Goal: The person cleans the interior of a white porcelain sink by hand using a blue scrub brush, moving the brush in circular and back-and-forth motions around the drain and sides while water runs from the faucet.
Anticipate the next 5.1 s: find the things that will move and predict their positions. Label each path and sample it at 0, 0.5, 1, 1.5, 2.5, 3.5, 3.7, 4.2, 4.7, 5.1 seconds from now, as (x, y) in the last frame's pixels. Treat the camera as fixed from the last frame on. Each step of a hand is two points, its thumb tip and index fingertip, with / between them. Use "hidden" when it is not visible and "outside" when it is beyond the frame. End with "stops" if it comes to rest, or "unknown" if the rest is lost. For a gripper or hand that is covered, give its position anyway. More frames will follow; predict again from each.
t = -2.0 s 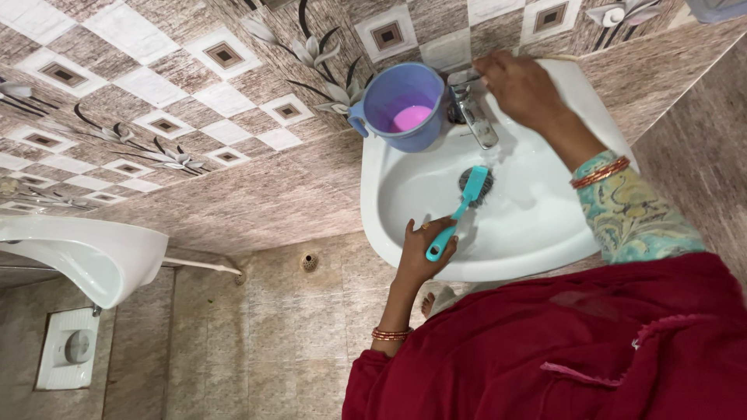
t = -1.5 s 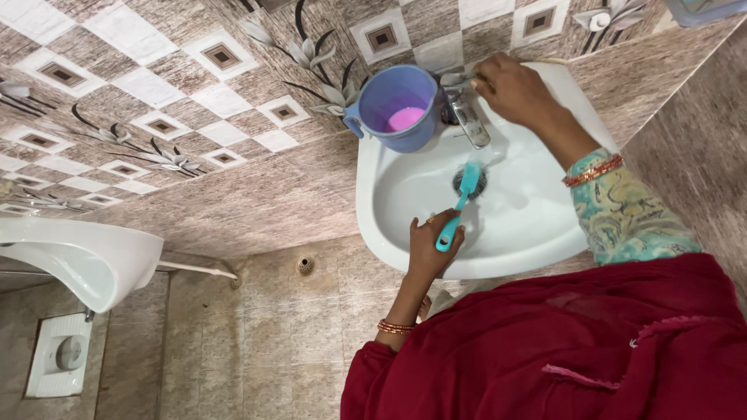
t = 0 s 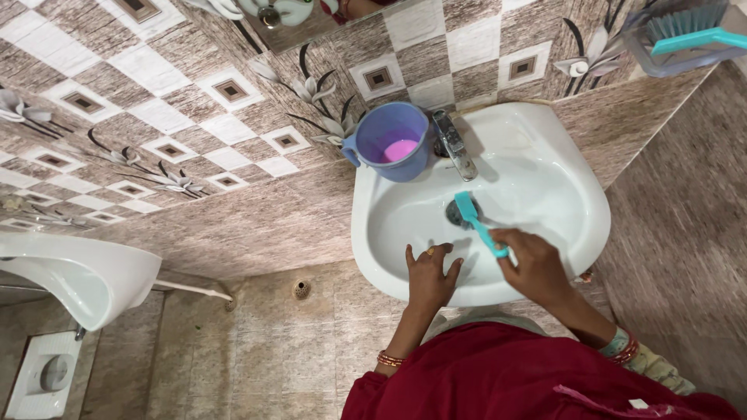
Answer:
small turquoise scrub brush: (480, 226) (472, 239) (477, 237) (491, 238) (460, 261) (446, 251) (489, 244) (470, 262) (456, 257) (474, 258)
left hand: (459, 262)/(450, 250) (455, 257)/(446, 244) (451, 254)/(446, 245) (450, 254)/(445, 244) (449, 261)/(444, 243) (446, 269)/(442, 240) stops
right hand: (498, 249)/(494, 234) (498, 270)/(479, 252) (498, 275)/(483, 257) (507, 264)/(495, 251) (495, 301)/(465, 273) (478, 291)/(455, 259) (502, 286)/(491, 258) (493, 301)/(473, 267) (473, 287)/(458, 259) (500, 297)/(475, 265)

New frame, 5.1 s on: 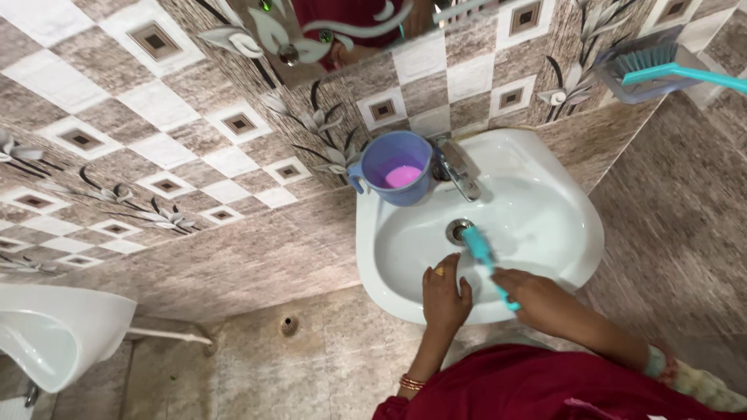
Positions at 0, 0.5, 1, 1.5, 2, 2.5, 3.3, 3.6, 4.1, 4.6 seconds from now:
small turquoise scrub brush: (489, 267) (473, 271) (464, 253) (487, 242) (495, 244) (497, 254) (489, 242) (469, 261) (470, 247) (490, 242)
right hand: (519, 303)/(492, 273) (510, 302)/(481, 276) (502, 284)/(473, 261) (509, 280)/(486, 254) (513, 281)/(495, 256) (520, 289)/(498, 263) (513, 278)/(489, 253) (510, 294)/(475, 267) (504, 276)/(472, 254) (507, 275)/(486, 252)

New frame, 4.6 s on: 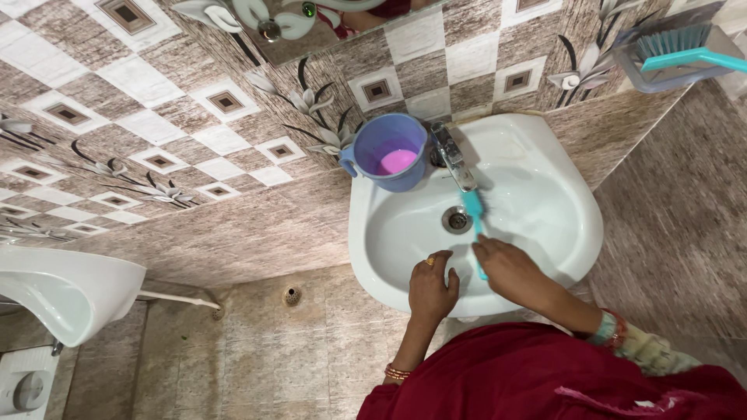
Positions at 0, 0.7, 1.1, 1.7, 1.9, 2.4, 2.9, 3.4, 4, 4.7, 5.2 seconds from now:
small turquoise scrub brush: (479, 231) (469, 265) (473, 253) (454, 246) (488, 249) (486, 266) (464, 262) (457, 249) (486, 237) (463, 260) (461, 247)
right hand: (493, 265)/(474, 241) (506, 295)/(473, 270) (494, 291)/(477, 262) (477, 284)/(459, 255) (503, 284)/(487, 258) (522, 303)/(491, 273) (501, 286)/(474, 267) (495, 284)/(464, 256) (505, 271)/(487, 247) (494, 288)/(471, 267) (502, 278)/(468, 252)

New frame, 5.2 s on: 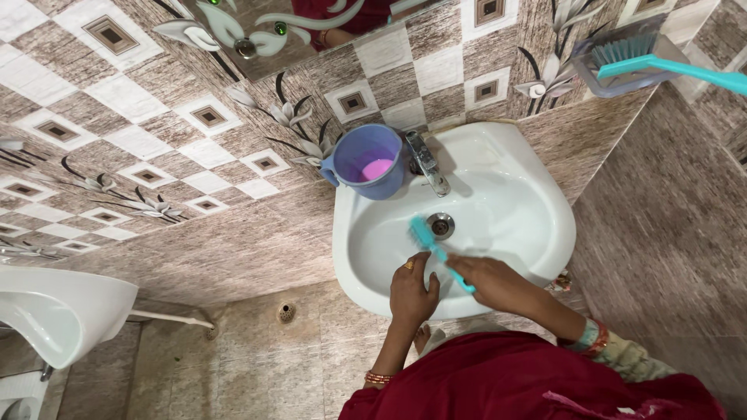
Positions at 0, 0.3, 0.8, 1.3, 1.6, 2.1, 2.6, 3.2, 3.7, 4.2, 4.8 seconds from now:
small turquoise scrub brush: (441, 254) (454, 276) (441, 273) (438, 258) (452, 272) (445, 276) (439, 269) (468, 241) (464, 247) (462, 246) (448, 257)
left hand: (433, 276)/(428, 253) (432, 275)/(427, 255) (433, 275)/(429, 255) (434, 276)/(430, 256) (435, 276)/(431, 256) (435, 276)/(431, 256) (432, 276)/(430, 257) (432, 279)/(430, 258) (433, 279)/(431, 259) (440, 280)/(431, 250) (461, 289)/(449, 254)
right hand: (481, 284)/(448, 259) (496, 305)/(463, 284) (475, 299)/(447, 277) (473, 284)/(442, 263) (491, 303)/(460, 281) (490, 302)/(450, 280) (467, 293)/(445, 270) (481, 277)/(463, 254) (488, 285)/(468, 261) (478, 283)/(463, 256) (458, 302)/(453, 262)

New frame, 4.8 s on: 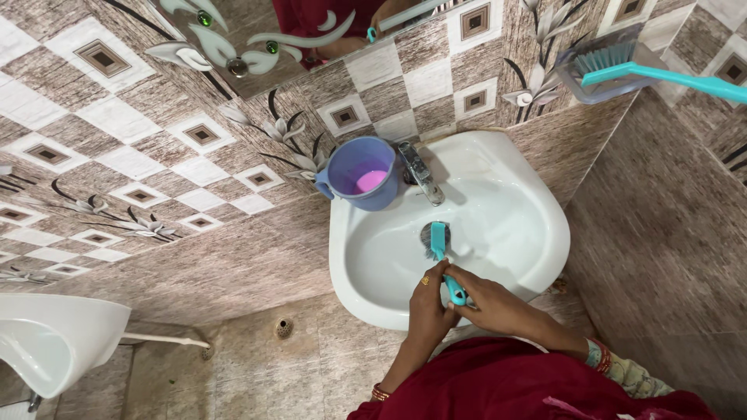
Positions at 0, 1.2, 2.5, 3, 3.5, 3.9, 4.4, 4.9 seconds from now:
small turquoise scrub brush: (444, 264) (435, 268) (425, 259) (430, 269) (449, 283) (437, 282) (454, 279) (432, 266)
left hand: (458, 296)/(444, 260) (439, 298)/(438, 283) (434, 303)/(437, 278) (433, 300)/(436, 273) (431, 316)/(444, 286) (423, 311)/(434, 282) (438, 310)/(451, 283) (435, 305)/(437, 275)
right hand: (455, 309)/(449, 268) (469, 276)/(470, 260) stops

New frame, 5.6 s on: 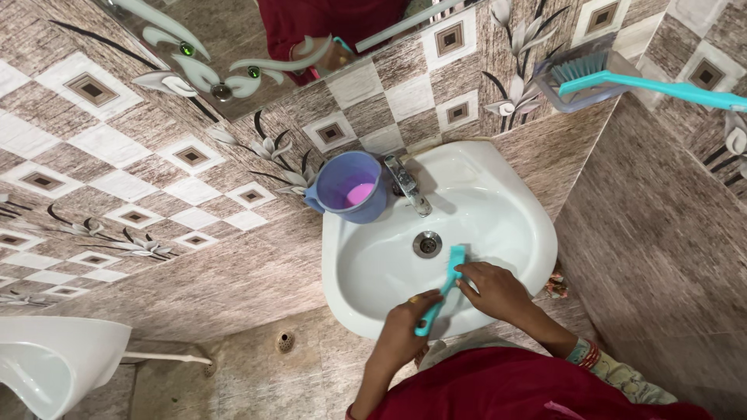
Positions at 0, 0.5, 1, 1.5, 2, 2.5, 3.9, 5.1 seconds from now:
small turquoise scrub brush: (445, 291) (429, 279) (407, 276) (408, 279) (430, 285) (440, 287) stops
left hand: (426, 324)/(436, 295) (418, 312)/(428, 286) (409, 308)/(414, 283) (406, 307)/(415, 280) (415, 313)/(427, 288) (421, 315)/(432, 290) (420, 323)/(430, 296) (419, 316)/(432, 291)

